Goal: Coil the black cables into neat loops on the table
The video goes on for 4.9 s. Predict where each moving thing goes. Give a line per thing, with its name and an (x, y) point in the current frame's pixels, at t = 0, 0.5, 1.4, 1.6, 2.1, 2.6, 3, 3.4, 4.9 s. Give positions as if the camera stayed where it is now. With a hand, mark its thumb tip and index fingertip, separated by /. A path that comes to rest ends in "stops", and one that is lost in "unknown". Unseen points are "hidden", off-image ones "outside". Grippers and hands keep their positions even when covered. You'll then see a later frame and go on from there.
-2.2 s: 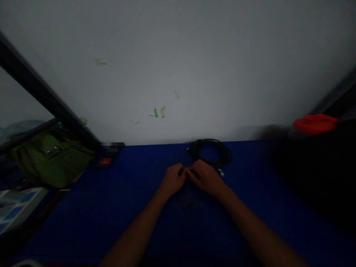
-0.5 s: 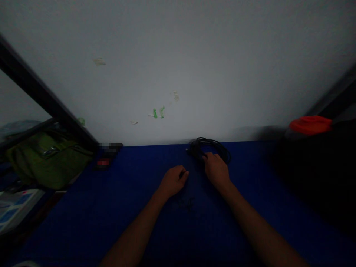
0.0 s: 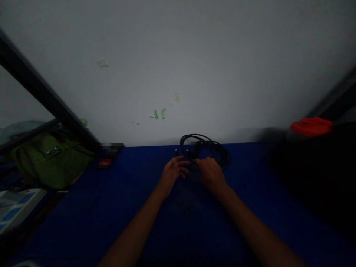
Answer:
coiled black cable: (196, 149) (180, 165) (175, 165) (171, 163) (170, 162) (178, 162) stops
left hand: (175, 157)/(184, 158) (174, 159)/(172, 156) (185, 182)/(185, 180) (181, 175)/(181, 175) (182, 167)/(178, 174) (190, 171)/(185, 180) (185, 166)/(187, 171) (186, 167)/(184, 170) (189, 173)/(191, 166)
right hand: (197, 165)/(192, 162) (183, 182)/(180, 181) (187, 193)/(187, 191) (186, 202)/(183, 200) (189, 191)/(185, 191) (190, 173)/(189, 172) (189, 175)/(188, 174) (188, 171)/(188, 172) (191, 170)/(192, 173)

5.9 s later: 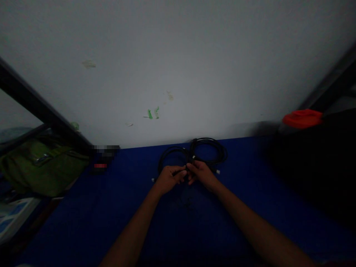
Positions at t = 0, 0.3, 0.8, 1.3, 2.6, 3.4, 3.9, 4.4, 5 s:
coiled black cable: (174, 161) (173, 161) (173, 160) (170, 163) (167, 164) (169, 163) (168, 164) (168, 164) (159, 164)
left hand: (187, 171)/(188, 176) (186, 170)/(183, 174) (184, 170)/(182, 175) (185, 172)/(182, 180) (184, 168)/(181, 173) (185, 167)/(182, 174) (185, 168)/(182, 174) (185, 168)/(182, 174) (175, 162)/(174, 169)
right hand: (186, 164)/(186, 168) (184, 168)/(188, 172) (186, 169)/(186, 175) (183, 169)/(187, 176) (183, 170)/(185, 173) (188, 169)/(186, 169) (187, 174)/(185, 174) (182, 171)/(185, 173) (194, 160)/(194, 158)

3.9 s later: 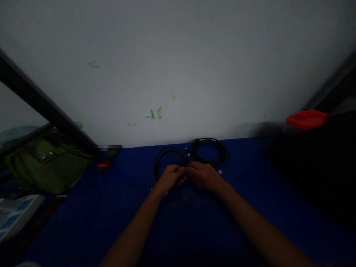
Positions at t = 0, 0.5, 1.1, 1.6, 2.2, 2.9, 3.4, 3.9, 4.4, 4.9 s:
coiled black cable: (170, 164) (170, 164) (161, 163) (170, 162) (181, 161) (170, 158) (169, 156) (174, 159) stops
left hand: (187, 168)/(184, 174) (187, 168)/(184, 173) (177, 162)/(176, 168) (182, 161)/(184, 164) (187, 177)/(181, 179) (183, 167)/(176, 174) (182, 165)/(176, 171) (186, 168)/(185, 170) (187, 169)/(184, 166) (188, 173)/(185, 170)
right hand: (189, 174)/(187, 174) (185, 171)/(187, 173) (196, 160)/(196, 158) (180, 172)/(183, 175) (195, 156)/(192, 158) (183, 191)/(180, 195) (190, 171)/(190, 174) (188, 167)/(188, 169) (188, 169)/(189, 170) (188, 166)/(187, 161)

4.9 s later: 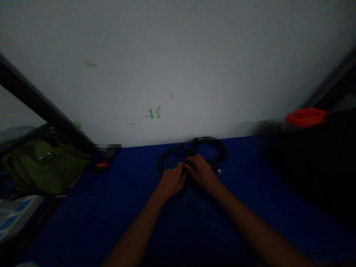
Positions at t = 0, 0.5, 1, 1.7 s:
left hand: (187, 172)/(184, 169) (187, 171)/(186, 170) (185, 171)/(183, 176) (180, 164)/(180, 179)
right hand: (187, 165)/(186, 160) (189, 164)/(187, 167) (188, 166)/(187, 169) (187, 172)/(180, 172)

